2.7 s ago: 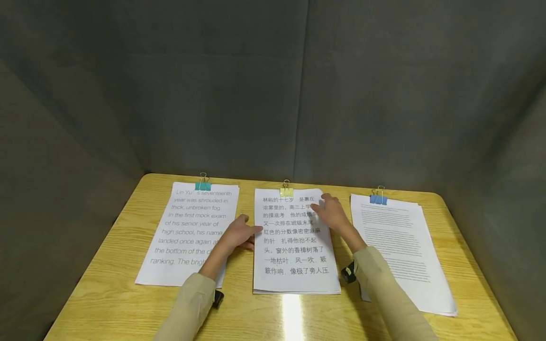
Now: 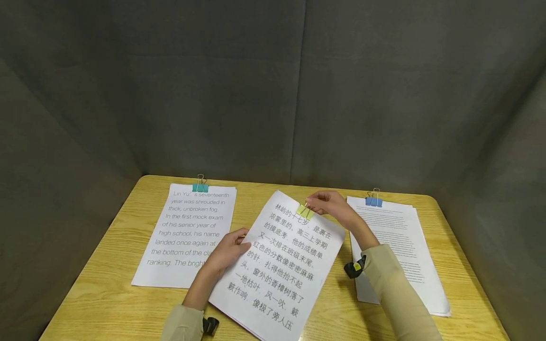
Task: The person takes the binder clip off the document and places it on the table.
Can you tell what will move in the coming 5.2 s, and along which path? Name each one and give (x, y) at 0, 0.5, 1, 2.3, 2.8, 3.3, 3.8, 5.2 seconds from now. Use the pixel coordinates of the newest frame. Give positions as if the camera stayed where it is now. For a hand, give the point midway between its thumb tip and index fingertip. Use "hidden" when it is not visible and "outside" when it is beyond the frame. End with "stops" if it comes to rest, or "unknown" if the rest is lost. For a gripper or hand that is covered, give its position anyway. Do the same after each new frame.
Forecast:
document with Chinese text: (282, 264) (280, 264) (277, 260) (275, 241) (277, 239) stops
yellow binder clip: (305, 211) (303, 212) (315, 197) (328, 226) (328, 240) (327, 244) stops
left hand: (257, 236) (255, 237) (253, 235) (248, 224) (250, 222) (252, 220) (247, 217) (263, 210)
right hand: (307, 199) (304, 199) (319, 188) (326, 213) (322, 226) (322, 229) (322, 232) (355, 218)

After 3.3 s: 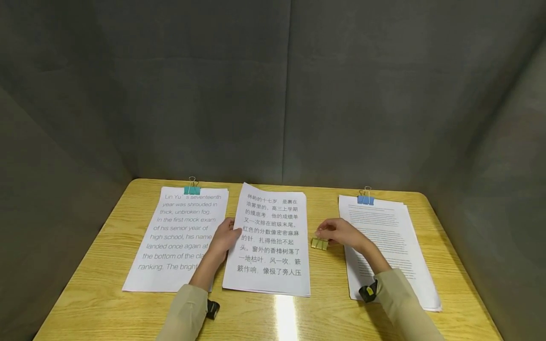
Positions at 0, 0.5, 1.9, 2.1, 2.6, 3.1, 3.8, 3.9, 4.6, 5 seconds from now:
document with small dense print: (386, 250) (386, 250) (386, 250) (386, 250) (386, 250) (386, 250) (387, 247) (388, 246) (391, 235) (369, 237)
blue binder clip: (365, 200) (365, 200) (365, 200) (365, 200) (365, 200) (365, 200) (366, 200) (365, 200) (366, 182) (343, 179)
left hand: (244, 221) (240, 218) (256, 211) (271, 212) (317, 221) (344, 237) (348, 243) (348, 242) (348, 237) (326, 221)
right hand: (315, 229) (315, 231) (347, 217) (361, 217) (392, 224) (412, 232) (412, 245) (413, 245) (409, 237) (391, 235)

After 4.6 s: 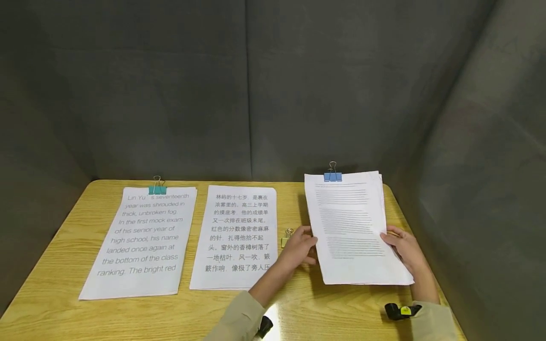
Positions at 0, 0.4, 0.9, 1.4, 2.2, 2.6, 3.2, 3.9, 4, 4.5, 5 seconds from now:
document with small dense print: (353, 226) (332, 229) (309, 241) (302, 253) (303, 259) (301, 261) (304, 261) (335, 247) (337, 239) (340, 232) (338, 231)
blue binder clip: (333, 176) (311, 174) (301, 179) (301, 189) (311, 198) (311, 200) (317, 196) (367, 181) (374, 185) (381, 206) (380, 225)
left hand: (315, 230) (294, 216) (273, 217) (268, 224) (271, 230) (270, 231) (274, 233) (297, 224) (299, 221) (307, 215) (307, 210)
right hand: (373, 227) (355, 227) (352, 208) (345, 180) (311, 183) (311, 185) (320, 180) (372, 170) (377, 172) (382, 195) (377, 208)

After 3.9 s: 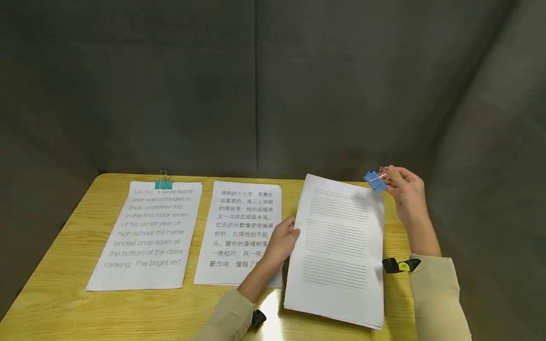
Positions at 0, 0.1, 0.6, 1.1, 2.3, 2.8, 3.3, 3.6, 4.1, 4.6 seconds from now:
document with small dense print: (340, 246) (342, 239) (345, 231) (343, 231) (336, 234) stops
blue binder clip: (375, 181) (382, 185) (389, 207) (387, 226) (387, 243) (387, 244) (384, 244) stops
left hand: (301, 222) (304, 220) (312, 214) (312, 209) (300, 213) (302, 209) (294, 205) (266, 197) (185, 198) (124, 218)
right hand: (380, 169) (385, 172) (390, 195) (383, 208) (383, 225) (382, 227) (381, 223) (375, 211) (335, 190) (268, 185)

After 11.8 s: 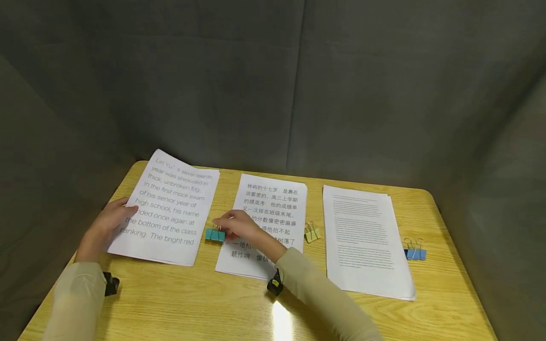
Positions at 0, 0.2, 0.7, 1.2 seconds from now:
teal binder clip: (215, 235) (212, 240) (208, 244) (206, 242)
left hand: (146, 201) (143, 204) (135, 200) (134, 205)
right hand: (221, 219) (218, 224) (219, 234) (219, 239)

